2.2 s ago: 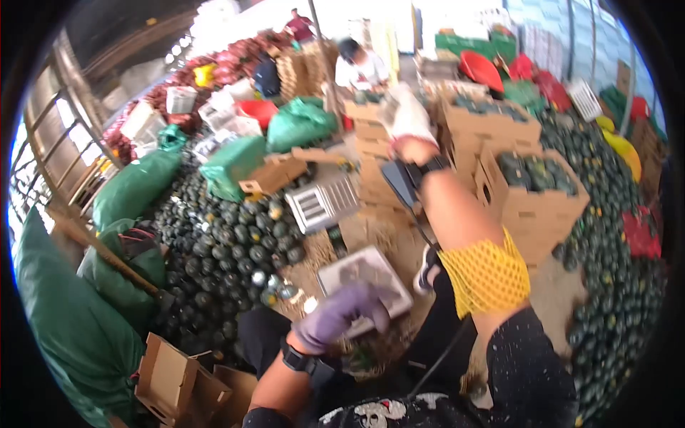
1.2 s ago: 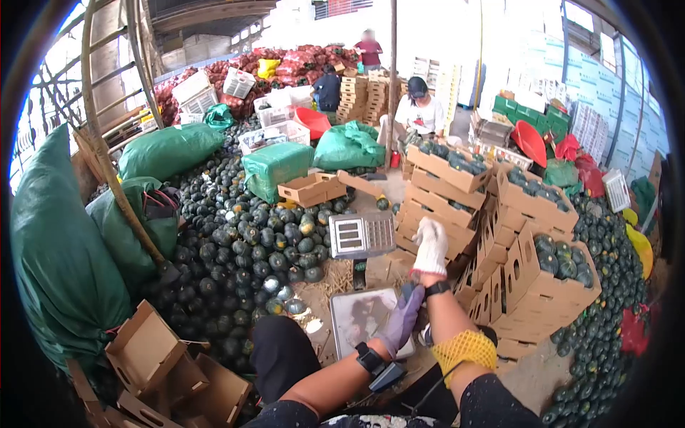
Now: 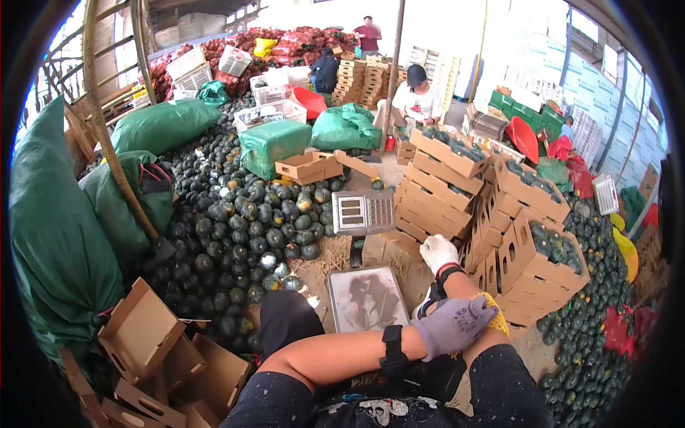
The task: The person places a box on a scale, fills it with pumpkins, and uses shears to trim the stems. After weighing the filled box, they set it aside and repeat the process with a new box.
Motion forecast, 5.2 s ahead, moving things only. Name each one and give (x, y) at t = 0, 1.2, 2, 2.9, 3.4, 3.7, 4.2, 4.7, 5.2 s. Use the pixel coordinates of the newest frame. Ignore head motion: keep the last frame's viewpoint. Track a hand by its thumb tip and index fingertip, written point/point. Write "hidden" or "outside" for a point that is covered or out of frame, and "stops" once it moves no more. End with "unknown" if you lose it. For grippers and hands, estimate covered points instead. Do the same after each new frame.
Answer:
cardboard tray box: (140, 330) (140, 330) (140, 330) (228, 269) (137, 281) (218, 236) (374, 303) stops
left hand: (482, 326)/(490, 311) (474, 345)/(476, 323) (388, 390)/(403, 366) (243, 332)/(240, 318) (137, 325)/(119, 310) (231, 266)/(227, 243) (383, 331)/(380, 324) (260, 228)/(255, 231) (278, 257)/(262, 257)
right hand: (424, 245)/(429, 247) (467, 206)/(467, 209) (530, 224)/(521, 224) (327, 307)/(324, 272) (505, 323)/(513, 305) (448, 375)/(453, 369) (456, 367)/(460, 365) (505, 283)/(503, 286) (354, 264)/(355, 261)

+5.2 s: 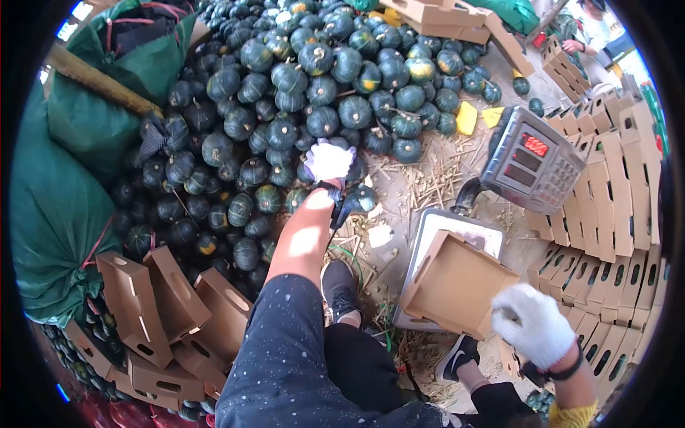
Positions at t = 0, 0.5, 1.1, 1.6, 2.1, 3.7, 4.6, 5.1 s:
dark green pumpkin: (338, 158) (371, 220) (446, 254) (450, 248) (445, 242) stops
dark green pumpkin: (362, 199) (362, 199) (359, 199) (357, 199) (397, 237) (421, 280) stops
green pumpkin with small yellow spot: (329, 193) (329, 193) (329, 193) (329, 193) (329, 193) (467, 261) stops
dark green pumpkin: (299, 203) (299, 203) (299, 203) (299, 203) (299, 203) (297, 199) (441, 293) (443, 293)
dark green pumpkin: hidden hidden hidden hidden hidden (365, 230) (364, 225) (438, 258)
left hand: (353, 151)/(323, 143) (356, 238)/(380, 208) (359, 163)/(356, 161) (369, 204)/(370, 179) (395, 240)/(394, 214) (318, 204)/(300, 182) (352, 208)/(370, 205) (378, 251)/(402, 231)
right hand: (497, 323)/(500, 308) (391, 270)/(411, 236) (440, 259)/(455, 243) (450, 260)/(473, 246) (417, 278)/(443, 251) (457, 263)/(484, 247) (437, 294)/(456, 274) (422, 266)/(448, 243)

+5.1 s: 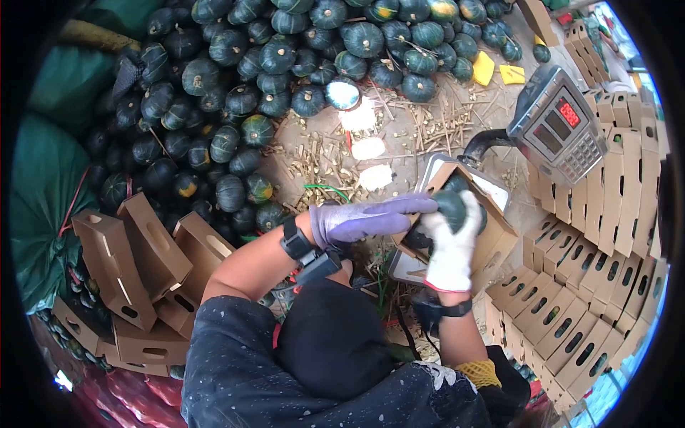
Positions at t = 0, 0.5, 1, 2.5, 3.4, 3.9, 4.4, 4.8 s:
dark green pumpkin: (445, 248) (446, 248) (446, 248) (446, 248) (446, 248) (446, 248) (443, 252) (518, 306)
dark green pumpkin: (449, 211) (493, 229) stops
dark green pumpkin: (308, 100) (308, 96) (386, 166) (477, 264) stops
red-handled shears: hidden hidden hidden hidden (467, 389) (508, 359) (537, 388) (549, 382)
left hand: (391, 197)/(417, 175) (324, 112)/(312, 82) (364, 168)/(391, 150) unknown
right hand: (434, 218)/(464, 196) (494, 227)/(508, 222) (425, 226)/(457, 195) unknown

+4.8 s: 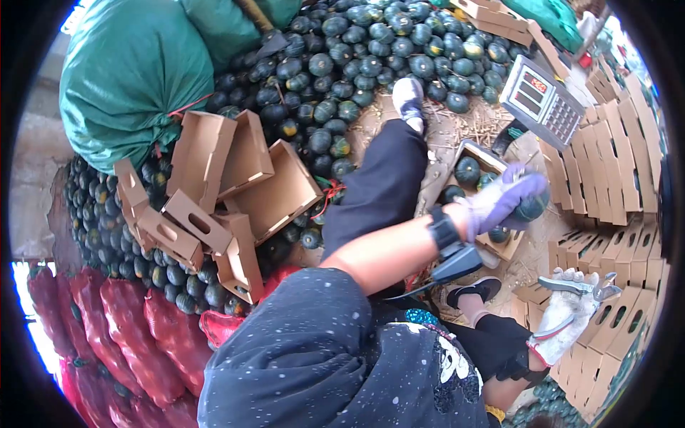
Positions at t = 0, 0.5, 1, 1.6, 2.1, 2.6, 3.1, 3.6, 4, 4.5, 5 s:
dark green pumpkin: (524, 200) (461, 190) (422, 186) (422, 186) (422, 186) (422, 186) (422, 186) (422, 186) hidden hidden hidden
green pumpkin with orange patch: (342, 169) (363, 173) (327, 131) (469, 123) (478, 219) stops
red-handled shears: (581, 286) (551, 280) (546, 260) (562, 295) (529, 276) (511, 244) (505, 248) (545, 291) (533, 286) (525, 267) (500, 193)
left hand: (534, 185)/(532, 172) (375, 182)/(366, 158) (324, 123)/(324, 122) (460, 100)/(461, 92) (490, 220)/(483, 205) (500, 238)/(507, 225) (500, 235)/(510, 228) (487, 304)/(500, 272) (520, 285)/(512, 285) (467, 188)/(471, 171) (484, 191)/(494, 175)
right hand: (586, 286)/(591, 269) (549, 267)/(560, 260) (543, 247)/(554, 243) (557, 283)/(570, 275) (528, 278)/(534, 279) (510, 254)/(515, 254) (499, 263)/(507, 256) (542, 293)/(568, 277) (525, 295)/(554, 277) (529, 264)/(529, 268) (506, 204)/(508, 205)

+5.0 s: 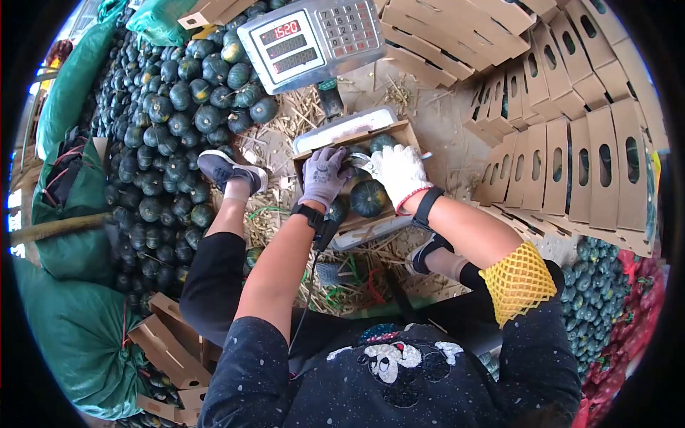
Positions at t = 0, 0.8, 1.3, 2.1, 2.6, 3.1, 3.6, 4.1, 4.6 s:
cardboard tray box: (362, 177) (362, 177) (362, 177) (362, 177) (362, 177) (390, 199) hidden hidden hidden
red-handled shears: (364, 163) (333, 173) (330, 188) (414, 146) (441, 176) (443, 180) (445, 185) stops
left hand: (349, 173)/(344, 148) (317, 185)/(307, 161) (307, 180)/(307, 167) (282, 185)/(262, 180) (300, 225)/(288, 215) (342, 220)/(336, 203) unknown
right hand: (378, 166)/(383, 163) (354, 176)/(357, 171) (339, 193)/(346, 185) (415, 151)/(424, 146) (439, 180)/(450, 161) (443, 187)/(435, 180) unknown

